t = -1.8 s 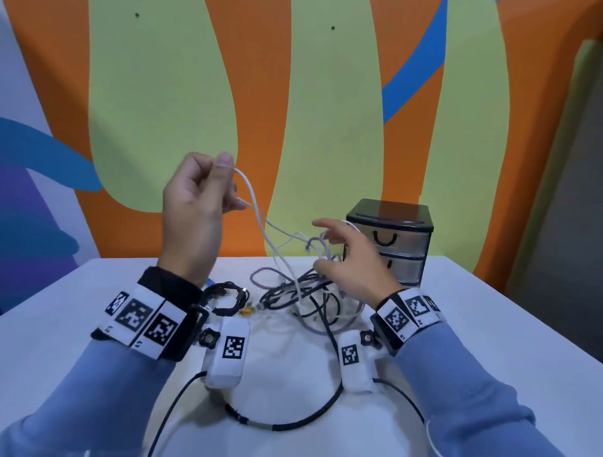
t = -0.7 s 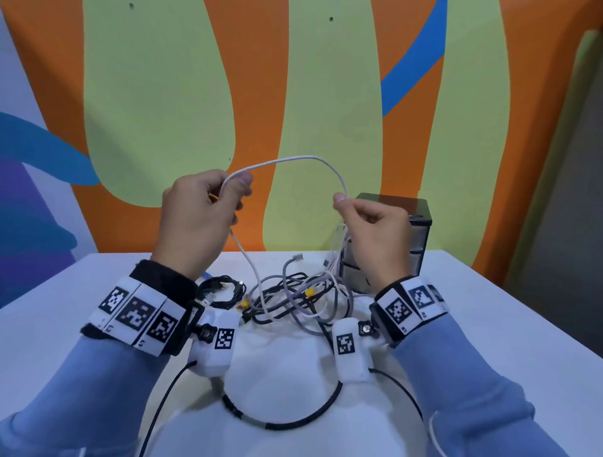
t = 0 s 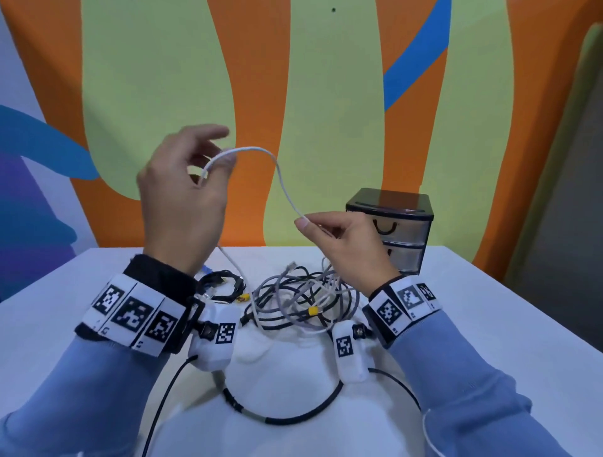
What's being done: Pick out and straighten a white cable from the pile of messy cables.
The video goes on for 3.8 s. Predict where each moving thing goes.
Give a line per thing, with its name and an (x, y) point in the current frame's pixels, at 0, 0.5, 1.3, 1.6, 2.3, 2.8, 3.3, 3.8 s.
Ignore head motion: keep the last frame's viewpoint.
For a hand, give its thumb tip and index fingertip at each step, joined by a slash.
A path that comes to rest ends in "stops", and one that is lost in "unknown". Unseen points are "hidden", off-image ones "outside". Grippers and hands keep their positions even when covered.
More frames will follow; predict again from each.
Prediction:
white USB cable: (264, 153) (289, 222) (229, 196) (247, 227) (291, 216) (230, 260) (317, 301) (290, 207)
grey network cable: (297, 297) (297, 297) (307, 281) (310, 280) (298, 274) (317, 249) (327, 249) (325, 282)
tangle of black and white cables: (297, 300) (297, 300) (300, 295) (305, 291) (298, 298) (321, 278) (336, 269) (318, 287)
left hand: (233, 146)/(231, 134) (287, 212)/(281, 194) (133, 132)/(150, 145) (201, 206)/(204, 216) (276, 201)/(274, 209) (233, 208)/(235, 222) (338, 313)/(292, 312) (283, 191)/(292, 208)
right hand: (303, 220)/(300, 224) (299, 227)/(297, 230) (297, 290)/(305, 285) (302, 274)/(295, 270) (296, 288)/(275, 250) (336, 232)/(316, 231) (354, 231)/(331, 227) (298, 229)/(288, 230)

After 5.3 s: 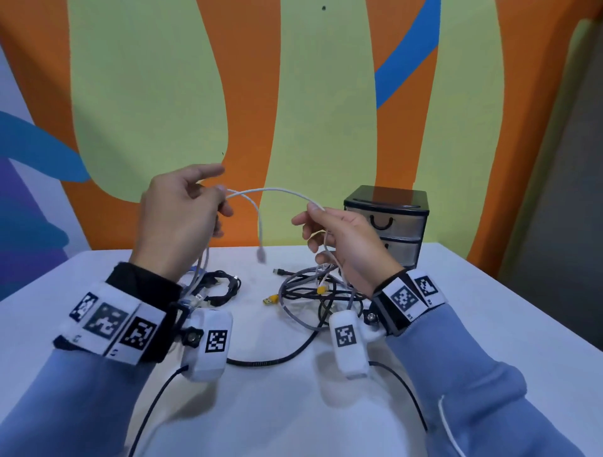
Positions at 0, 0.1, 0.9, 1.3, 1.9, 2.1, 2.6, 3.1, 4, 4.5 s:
white USB cable: (269, 189) (264, 197) (304, 189) (303, 181) (319, 230) (292, 212) (327, 237) (285, 204) (297, 216) (285, 209)
left hand: (221, 185)/(231, 172) (198, 178)/(215, 172) (282, 203)/(287, 208) (286, 202)/(289, 213) (314, 225)/(295, 235) (260, 183)/(252, 198) (328, 265)/(328, 249) (245, 162)/(251, 183) (281, 214)/(296, 226) (284, 230)/(280, 186)
right hand: (312, 209)/(298, 227) (326, 205)/(311, 219) (332, 199)/(314, 204) (328, 182)/(298, 190) (311, 199)/(291, 207) (302, 202)/(280, 229) (345, 184)/(326, 177) (302, 214)/(279, 229) (317, 195)/(311, 203) (307, 198)/(296, 221)

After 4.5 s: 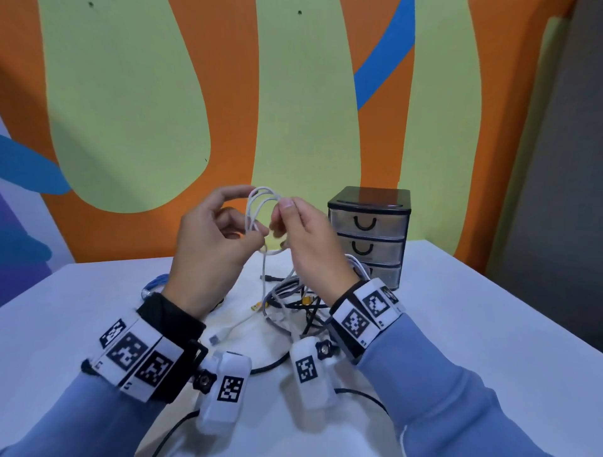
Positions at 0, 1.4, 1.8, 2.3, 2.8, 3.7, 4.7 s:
white USB cable: (264, 215) (300, 211) (267, 230) (277, 230) (273, 243) (293, 226) (270, 235)
left hand: (264, 235)/(258, 192) (253, 219)/(263, 225) (264, 236)/(272, 232) (250, 214)/(257, 188) (274, 241)/(266, 239) (242, 205)/(252, 206) (258, 230)/(260, 230)
right hand: (287, 202)/(276, 226) (321, 196)/(321, 204) (289, 204)/(282, 232) (295, 206)/(296, 240) (280, 217)/(278, 246) (316, 205)/(286, 202) (264, 216)/(256, 224)

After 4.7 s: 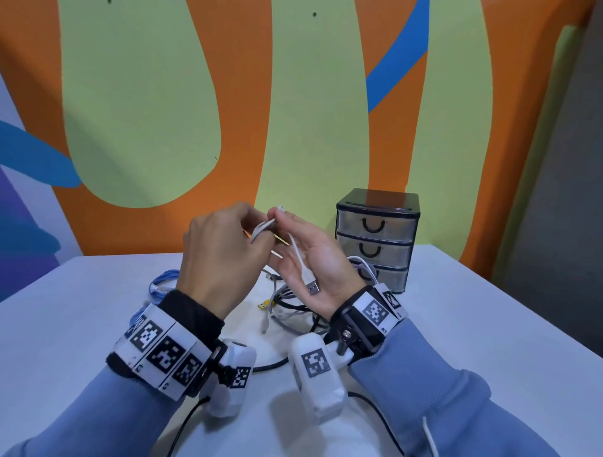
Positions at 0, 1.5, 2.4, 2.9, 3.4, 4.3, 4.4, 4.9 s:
white USB cable: (281, 234) (270, 245) (281, 247) (281, 236) (290, 233) (303, 218) (299, 220) (309, 219)
left hand: (269, 229)/(271, 228) (268, 214)/(264, 204) (285, 249)/(288, 224) (273, 225)/(271, 220) (264, 229)/(272, 224) (276, 242)/(275, 244) (275, 241)/(276, 240) (259, 216)/(255, 208)
right hand: (276, 215)/(268, 223) (276, 221)/(268, 245) (295, 214)/(279, 230) (304, 208)/(305, 234) (308, 205)/(299, 223) (329, 198)/(322, 211) (323, 198)/(318, 213) (338, 205)/(331, 216)

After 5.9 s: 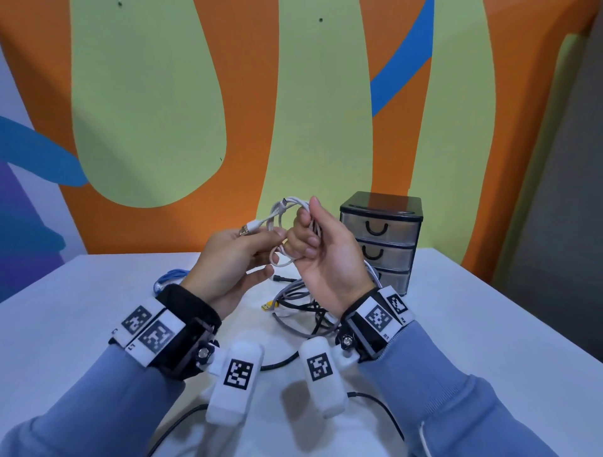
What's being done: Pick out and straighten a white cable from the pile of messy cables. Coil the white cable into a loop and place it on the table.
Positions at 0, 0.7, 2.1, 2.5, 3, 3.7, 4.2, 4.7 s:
white USB cable: (287, 226) (293, 252) (307, 243) (293, 246) (271, 251) (279, 252) (223, 235) (141, 264)
grey network cable: (294, 303) (294, 303) (294, 303) (294, 303) (294, 303) (294, 303) (299, 301) (280, 288)
left hand: (282, 236)/(283, 235) (281, 242)/(279, 253) (296, 248)/(298, 237) (287, 244)/(268, 221) (255, 235)/(260, 229) (272, 236)/(274, 224) (209, 219)/(204, 221) (126, 249)/(117, 254)
right hand: (311, 202)/(303, 222) (297, 216)/(310, 244) (311, 212)/(316, 235) (301, 215)/(304, 241) (275, 223)/(277, 253) (282, 225)/(295, 220) (285, 306)/(294, 290) (282, 267)/(296, 278)

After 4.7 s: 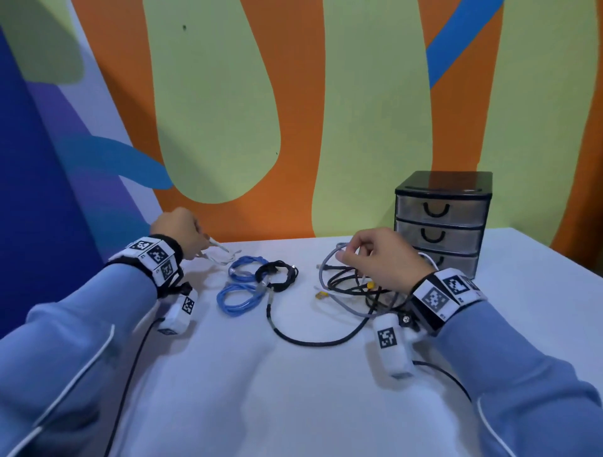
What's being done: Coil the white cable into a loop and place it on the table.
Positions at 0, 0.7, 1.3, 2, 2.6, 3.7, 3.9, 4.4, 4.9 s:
white USB cable: (217, 252) (212, 262) (206, 277) (206, 277) (206, 277) (206, 277) hidden hidden hidden
grey network cable: (334, 271) (328, 249) (319, 227) (320, 228) (349, 216) (347, 192) (326, 195) (332, 163) (326, 177)
tangle of black and white cables: (358, 285) (350, 278) (356, 276) (348, 283) (348, 283) (348, 283) (348, 283) (348, 283) (341, 297)
left hand: (205, 240)/(198, 244) (325, 221)/(303, 238) (289, 153)/(300, 169) (267, 193)/(272, 191) (319, 223)/(335, 214) (277, 164)/(304, 212) (269, 159)/(294, 205) (235, 154)/(241, 156) (263, 176)/(266, 176)
right hand: (336, 252)/(350, 262) (347, 221)/(349, 227) (382, 235)/(366, 227) (354, 234)/(360, 233) (375, 205)/(388, 219) (355, 218)/(366, 230) (357, 214)/(363, 237) (418, 169)/(414, 206) (326, 274)/(323, 260)

